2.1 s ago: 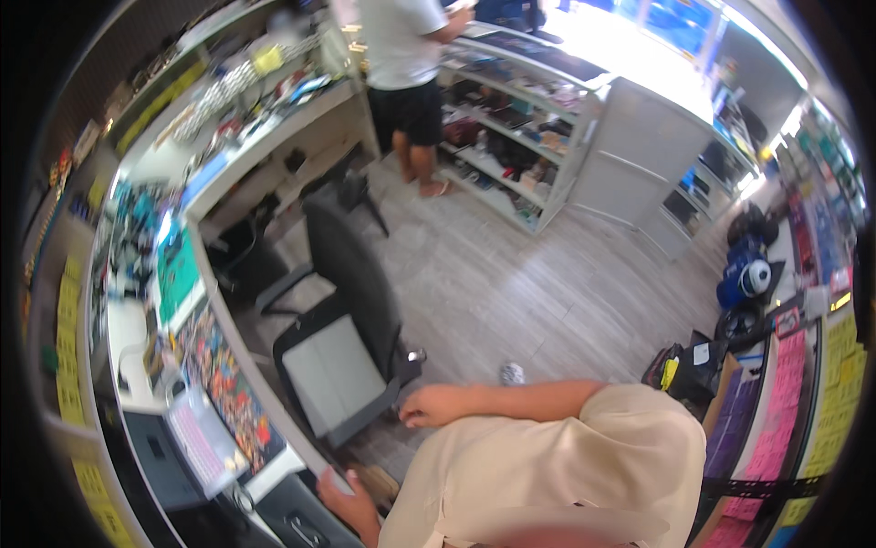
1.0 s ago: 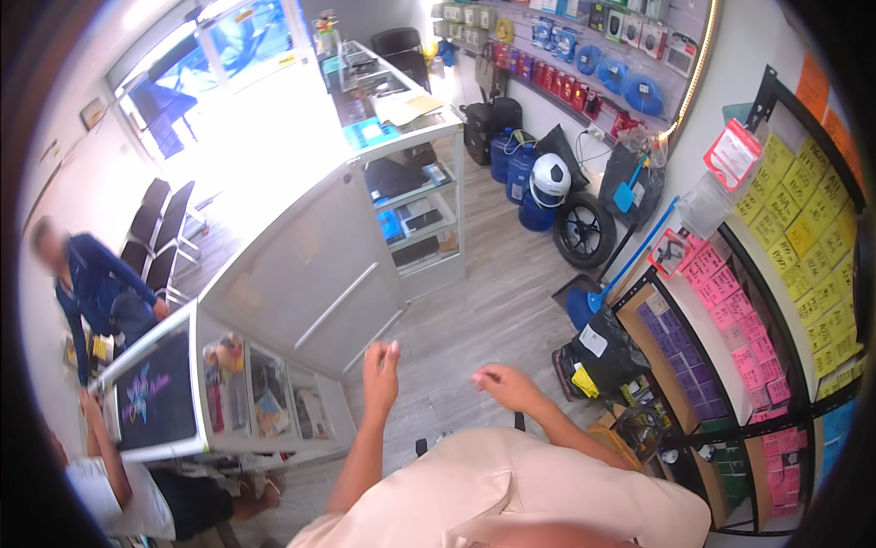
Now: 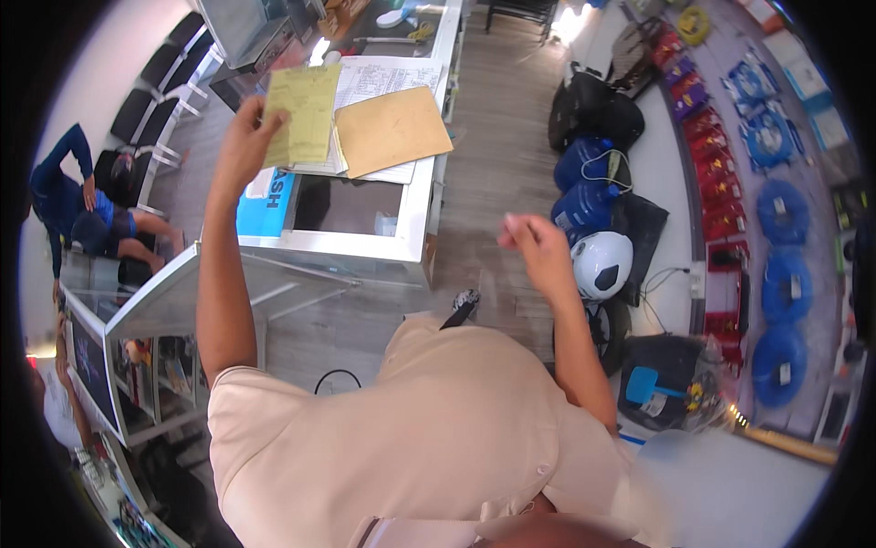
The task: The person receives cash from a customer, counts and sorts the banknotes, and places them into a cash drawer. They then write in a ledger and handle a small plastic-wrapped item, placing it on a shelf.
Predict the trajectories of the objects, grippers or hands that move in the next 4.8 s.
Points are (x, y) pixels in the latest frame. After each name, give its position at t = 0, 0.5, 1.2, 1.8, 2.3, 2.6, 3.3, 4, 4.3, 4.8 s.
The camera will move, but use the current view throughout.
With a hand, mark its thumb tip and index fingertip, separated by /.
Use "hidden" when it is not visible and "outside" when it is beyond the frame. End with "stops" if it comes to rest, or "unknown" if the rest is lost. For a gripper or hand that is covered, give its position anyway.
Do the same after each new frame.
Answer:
yellow paper receipt: (301, 115) (267, 180) (309, 190) (413, 164) (425, 161) (432, 164) (432, 154) stops
tan-covered booklet: (393, 132) (447, 99) (416, 1) stops
open white ledger: (376, 85) (376, 85) (369, 106) (382, 87) (390, 69) stops
clear ballpoint pen: hidden (384, 47) (384, 47) (374, 43) (375, 15) (346, 59) (349, 65) (349, 72) stops
left hand: (281, 114)/(276, 117) (247, 147)/(265, 154) (302, 140)/(290, 157) (353, 132)/(334, 176) (396, 118)/(369, 113) stops
right hand: (504, 220)/(502, 226) (488, 92)/(489, 112) outside/(449, 12) (401, 41)/(399, 38) (351, 39)/(357, 54) (338, 98)/(350, 104) (340, 95)/(350, 104) (339, 94)/(352, 99) stops

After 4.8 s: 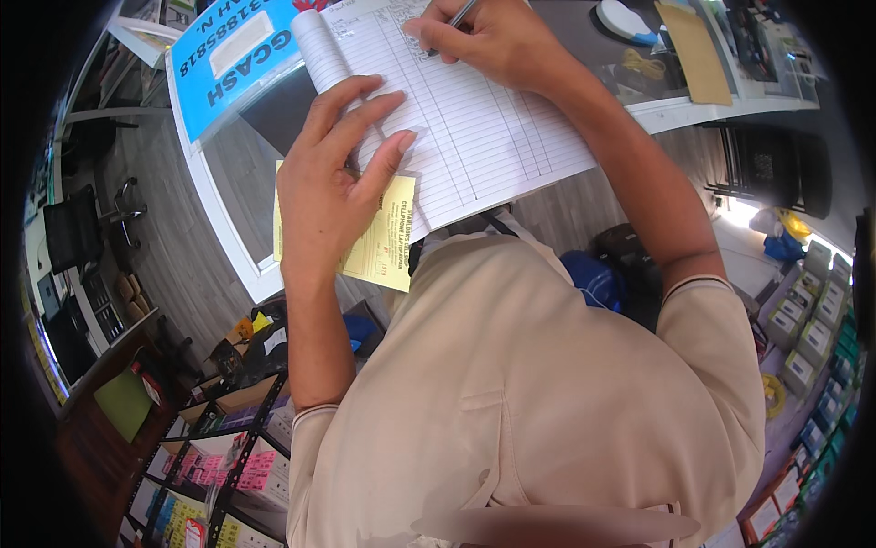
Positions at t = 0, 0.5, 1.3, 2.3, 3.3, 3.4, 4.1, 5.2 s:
clear ballpoint pen: (465, 12) (462, 11) (475, 1) (506, 1) (486, 8) (486, 7) (500, 4) (489, 4)
right hand: (414, 27)/(438, 44) (416, 23)/(441, 40) (425, 19)/(443, 38) (424, 35)/(439, 44) (431, 34)/(452, 47) (431, 34)/(452, 47) (436, 20)/(456, 41) (440, 20)/(459, 39)

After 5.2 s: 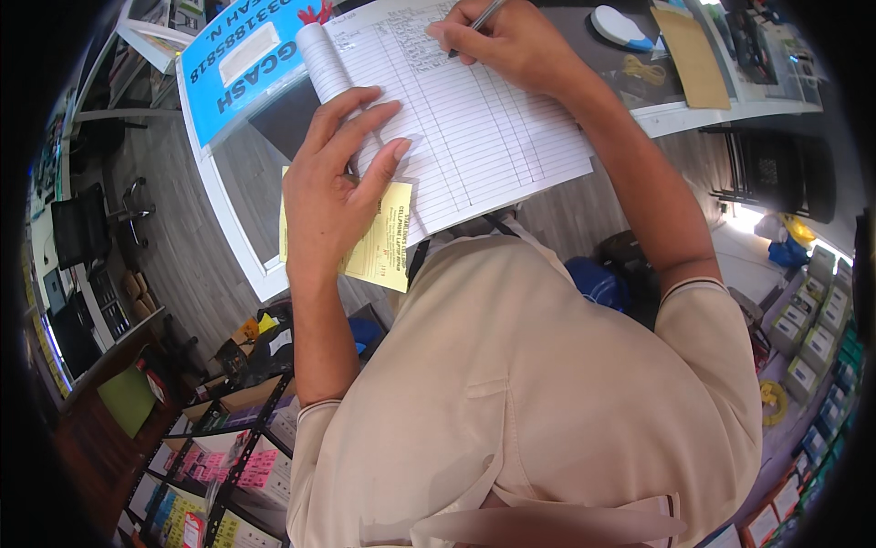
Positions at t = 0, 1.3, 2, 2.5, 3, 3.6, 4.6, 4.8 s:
clear ballpoint pen: (487, 14) (527, 7) (511, 10) (547, 3) stops
right hand: (438, 32)/(457, 49) (454, 36)/(467, 47) (458, 30)/(475, 47) (469, 24)/(481, 40) (467, 24)/(478, 38) (467, 30)/(475, 41) stops

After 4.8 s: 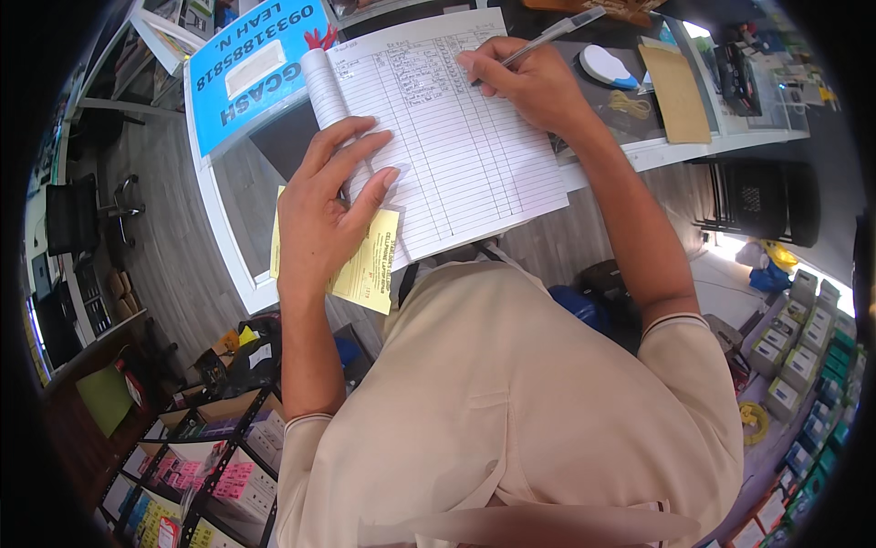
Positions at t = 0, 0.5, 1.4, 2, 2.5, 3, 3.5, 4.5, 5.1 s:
clear ballpoint pen: (538, 42) (537, 37) (538, 37) (528, 41) (522, 44) (518, 46) (514, 45) (547, 40) (563, 44)
right hand: (462, 62)/(471, 76) (461, 59)/(472, 73) (462, 59)/(472, 74) (459, 63)/(473, 74) (469, 53)/(482, 75) (465, 58)/(479, 74) (469, 52)/(481, 72) (471, 60)/(480, 72) (495, 30)/(493, 51)

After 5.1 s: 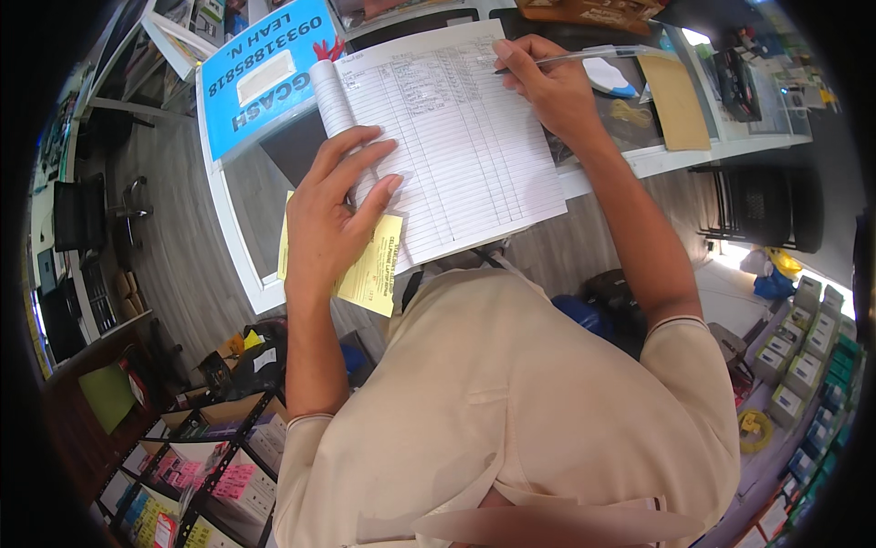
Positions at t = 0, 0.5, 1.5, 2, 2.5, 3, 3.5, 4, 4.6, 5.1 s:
clear ballpoint pen: (561, 59) (549, 64) (546, 67) (541, 66) (547, 58) stops
right hand: (496, 47)/(495, 68) (486, 60)/(488, 74) (483, 62)/(483, 77) (480, 68)/(484, 82) (476, 68)/(484, 82) (475, 68)/(485, 82) (478, 70)/(486, 84) (476, 68)/(484, 83) (478, 65)/(484, 80) (484, 59)/(490, 81)

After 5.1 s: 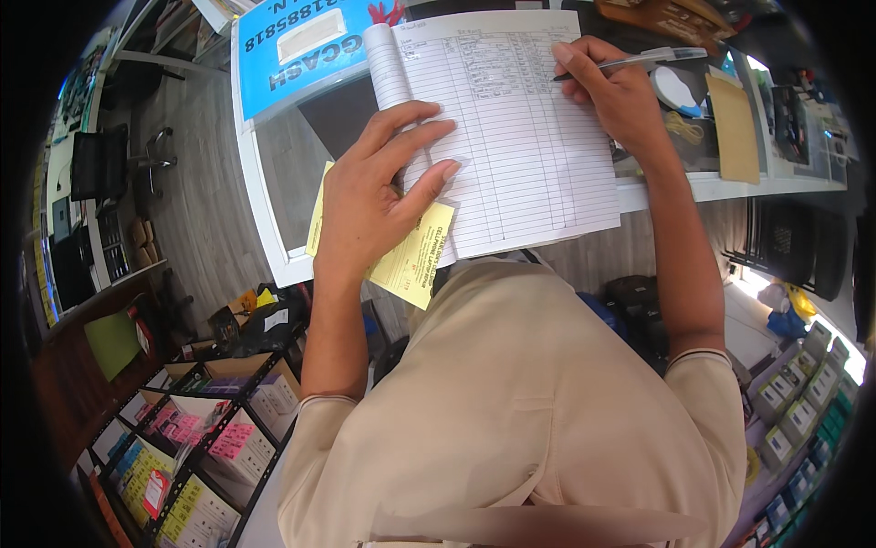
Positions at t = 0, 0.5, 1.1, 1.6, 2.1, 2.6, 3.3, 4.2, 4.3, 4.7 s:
yellow paper receipt: (407, 256) (408, 255) (407, 256) (405, 254) (407, 254) (407, 255) (407, 256) (224, 419) (227, 440) (260, 450)
clear ballpoint pen: (628, 60) (629, 60) (622, 63) (644, 86) (630, 94) (652, 66) (632, 84) stops
right hand: (556, 50)/(557, 73) (559, 49)/(558, 73) (566, 44)/(557, 55) (587, 38)/(566, 45) (575, 36)/(575, 27) (587, 32)/(569, 19) (578, 33)/(560, 27) stops

